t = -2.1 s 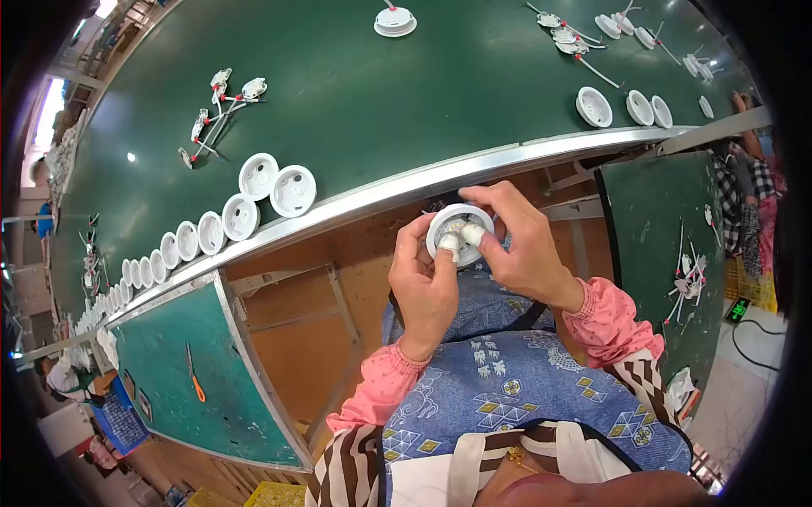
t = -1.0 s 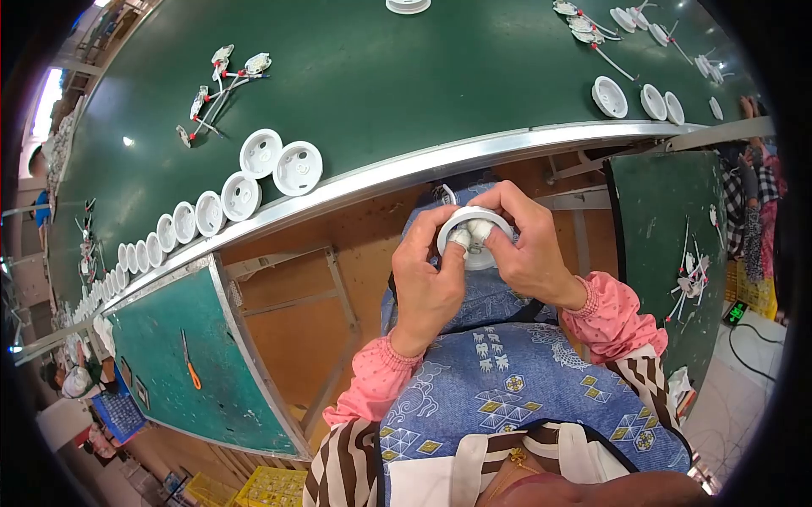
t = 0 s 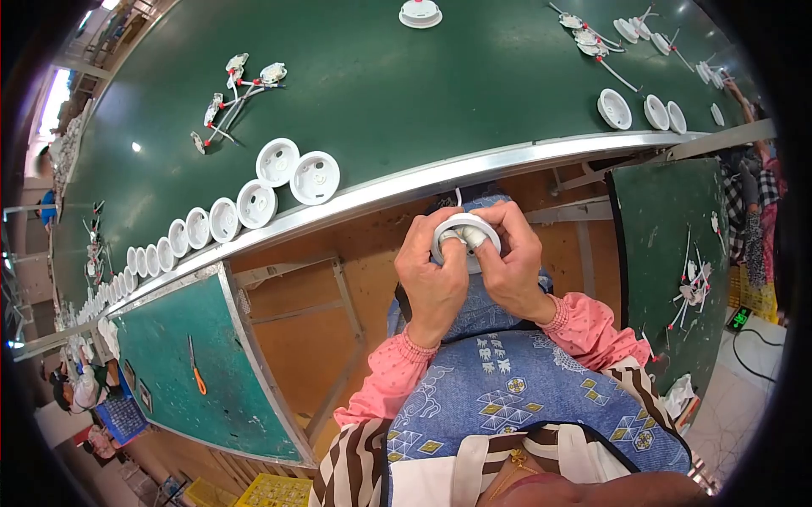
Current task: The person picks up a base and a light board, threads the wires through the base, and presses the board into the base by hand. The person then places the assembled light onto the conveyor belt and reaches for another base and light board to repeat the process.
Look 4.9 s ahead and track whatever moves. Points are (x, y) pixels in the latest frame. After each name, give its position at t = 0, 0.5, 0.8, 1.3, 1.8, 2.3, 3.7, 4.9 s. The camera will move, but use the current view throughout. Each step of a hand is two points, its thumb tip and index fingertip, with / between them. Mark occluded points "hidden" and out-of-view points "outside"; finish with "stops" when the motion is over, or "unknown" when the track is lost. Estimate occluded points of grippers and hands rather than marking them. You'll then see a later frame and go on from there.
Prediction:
white round light base with fitted board and wire: (466, 242) (467, 243) (477, 234) (492, 229) (479, 245) (490, 234) (431, 3) (431, 3)
light board with wire and red grommet: (273, 74) (273, 74) (273, 74) (273, 74) (273, 74) (273, 74) (282, 73) (494, 178)
left hand: (447, 237)/(454, 210) (449, 239)/(457, 214) (433, 237)/(428, 194) (461, 253)/(468, 237) (438, 256)/(454, 245) (402, 239)/(409, 224) (257, 87)/(256, 84) (479, 227)/(489, 245)
right hand: (473, 233)/(474, 220) (473, 234)/(471, 221) (479, 221)/(475, 212) (476, 227)/(462, 191) (468, 219)/(459, 227) (486, 185)/(464, 219) (523, 205)/(507, 205) (503, 176)/(498, 170)

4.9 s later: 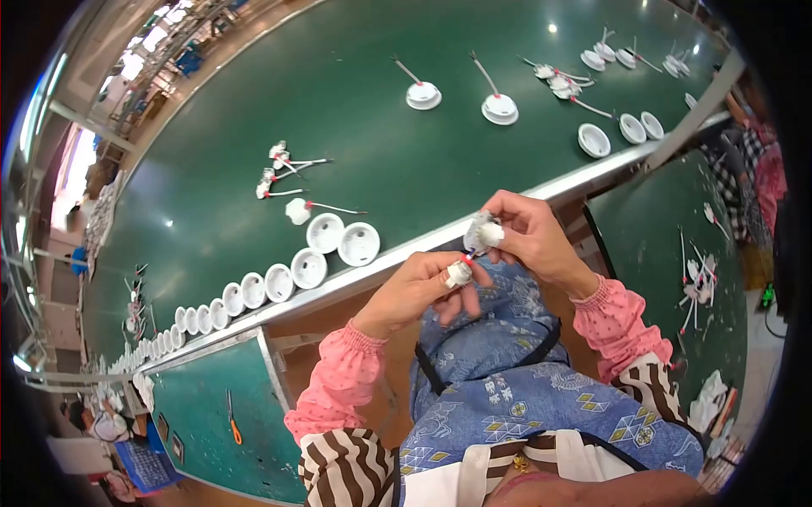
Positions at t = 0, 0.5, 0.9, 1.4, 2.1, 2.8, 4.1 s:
white round plastic base: (359, 243) (359, 243) (359, 243) (359, 243) (359, 243) (367, 229) (412, 210)
light board with wire and red grommet: (480, 233) (473, 258) (470, 264) (483, 251) (480, 252) (533, 218) (508, 221)
left hand: (469, 269)/(483, 283) (452, 273)/(455, 269) (459, 281)/(465, 276) (440, 282)/(442, 266) (417, 315)/(426, 292) (365, 250)/(355, 203) (430, 299)/(436, 284)
right hand: (481, 230)/(480, 227) (480, 254)/(475, 255) (481, 260)/(476, 261) (498, 243)/(487, 241) (501, 235)/(492, 231) (549, 213)/(534, 211) (530, 208)/(517, 206)

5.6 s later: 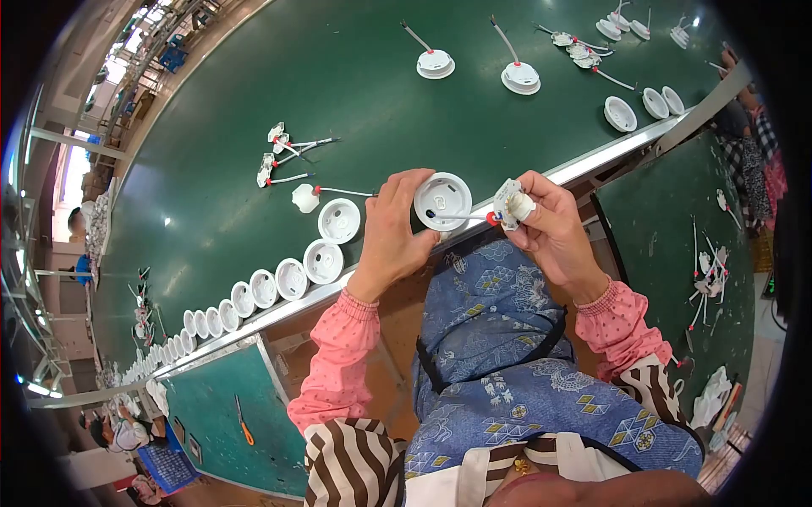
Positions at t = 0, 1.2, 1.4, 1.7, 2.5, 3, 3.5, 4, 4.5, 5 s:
white round plastic base: (443, 202) (455, 247) (456, 251) (457, 253) (462, 255) (459, 259) (468, 267) (469, 304) (456, 327) (455, 331)
light board with wire and red grommet: (510, 204) (466, 249) (461, 258) (459, 260) (467, 261) (464, 271) (473, 274) (476, 305) (476, 320) (461, 321)
left hand: (430, 229)/(430, 176) (453, 280)/(438, 215) (455, 283)/(439, 218) (460, 286)/(439, 219) (459, 287)/(434, 226) (462, 288)/(434, 225) (449, 286)/(440, 242) (453, 319)/(462, 311) (435, 339)/(450, 336) (450, 344)/(460, 344)
right hand: (515, 197)/(510, 200) (484, 253)/(486, 242) (481, 262)/(481, 252) (478, 267)/(479, 257) (485, 266)/(487, 260) (487, 272)/(488, 266) (491, 278)/(494, 272) (475, 336)/(443, 285) (458, 349)/(438, 317) (460, 354)/(437, 326)

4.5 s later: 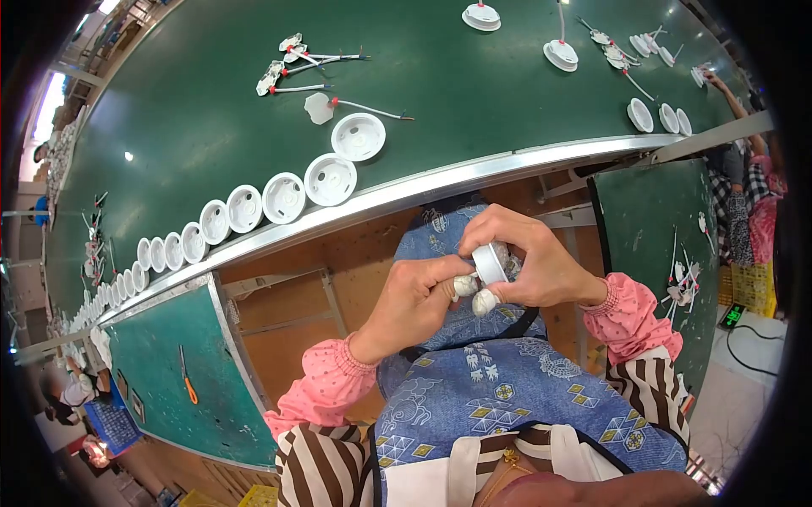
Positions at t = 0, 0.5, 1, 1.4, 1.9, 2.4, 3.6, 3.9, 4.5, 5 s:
white round plastic base: (492, 265) (495, 272) (485, 271) (459, 258) (443, 248) (435, 256) (438, 271) (440, 254) (436, 266) (419, 260)
light board with wire and red grommet: (507, 262) (491, 261) (474, 260) (461, 259) (440, 252) (433, 256) (432, 272) (434, 252) (429, 264) (412, 261)
left hand: (457, 280)/(474, 278) (470, 288)/(479, 291) (458, 291)/(467, 299) (427, 279)/(422, 232) (432, 279)/(421, 232) (422, 265)/(419, 243) (424, 275)/(425, 250) (427, 263)/(426, 234) (415, 270)/(421, 245) (405, 277)/(400, 235)
right hand: (484, 292)/(471, 253) (483, 300)/(467, 263) (469, 311)/(454, 261) (459, 287)/(430, 230) (471, 258)/(457, 239) (457, 259)/(454, 246) (446, 265)/(438, 251) (445, 249)/(443, 240) (435, 258)/(435, 253) (426, 255)/(422, 245)

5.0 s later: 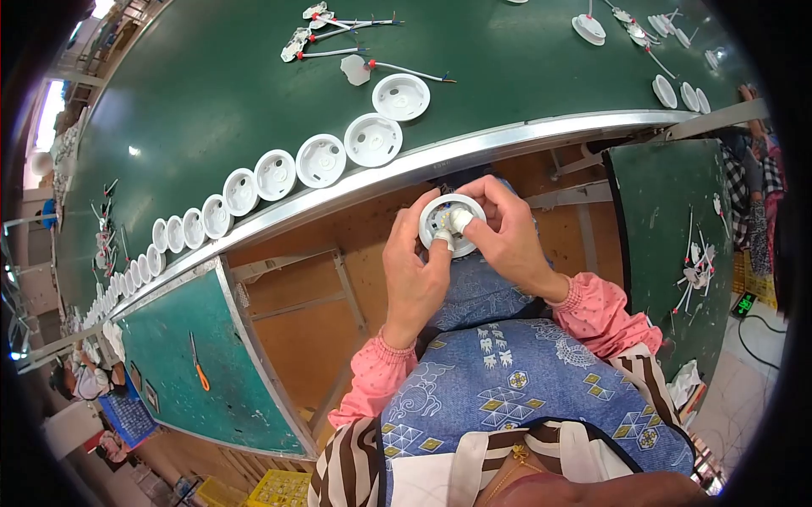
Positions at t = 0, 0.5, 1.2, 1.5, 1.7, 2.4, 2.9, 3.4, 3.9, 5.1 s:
white round plastic base: (452, 226) (444, 229) (489, 199) (468, 188) (471, 188) (475, 217) (490, 213) (466, 5) outside outside
light board with wire and red grommet: (355, 70) (355, 70) (355, 70) (355, 70) (355, 70) (355, 70) (355, 70) hidden hidden (474, 238)
left hand: (441, 240)/(435, 197) (434, 233)/(425, 197) (440, 244)/(446, 216) (416, 245)/(415, 227) (412, 250)/(410, 235) (405, 249)/(419, 230) (411, 222)/(431, 210) outside (383, 61)/(396, 54) (446, 264)/(461, 274)
right hand: (465, 214)/(459, 205) (451, 218)/(452, 207) (477, 230)/(466, 215) (439, 269)/(418, 194) (433, 263)/(417, 213) (473, 274)/(451, 190) (522, 246)/(491, 187) (580, 200)/(554, 169) (532, 197)/(513, 182) (479, 221)/(469, 224)

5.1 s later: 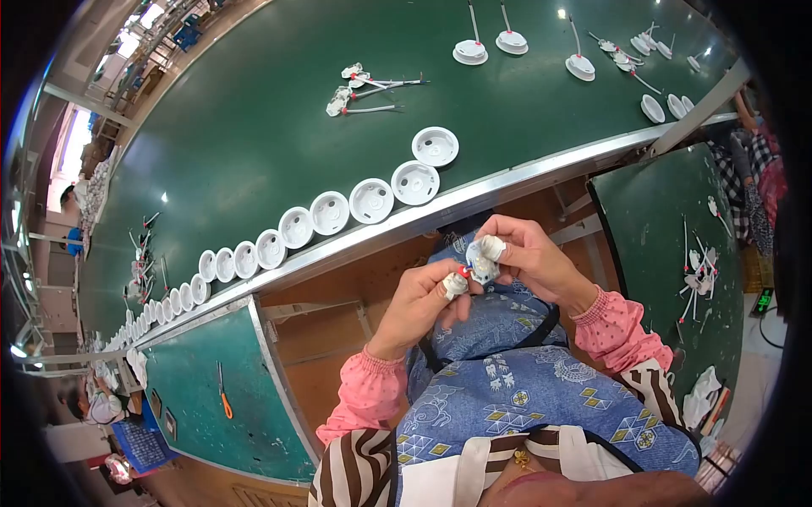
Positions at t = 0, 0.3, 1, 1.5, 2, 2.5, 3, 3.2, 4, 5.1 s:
white round plastic base: (435, 146) (435, 146) (435, 146) (435, 146) (442, 143) (486, 157) (495, 155) (497, 151) (514, 204) (517, 236)
light board with wire and red grommet: (481, 260) (476, 264) (512, 238) (533, 231) (601, 196) (613, 183) (563, 178) (554, 182) (517, 210) (525, 242)
left hand: (461, 282)/(473, 290) (447, 276)/(459, 262) (416, 269)/(426, 251) (434, 260)/(441, 249) (442, 159)/(442, 115) (492, 174)/(483, 124) (498, 175)/(495, 122) (501, 175)/(497, 118) (523, 234)/(522, 162) (501, 251)/(509, 242)
right hand: (483, 246)/(477, 250) (482, 259)/(478, 266) (516, 231)/(507, 236) (541, 224)/(527, 231) (613, 194)/(596, 195) (625, 181)/(613, 180) (578, 166)/(568, 170) (570, 168)/(563, 174) (541, 215)/(544, 206) (552, 243)/(561, 235)

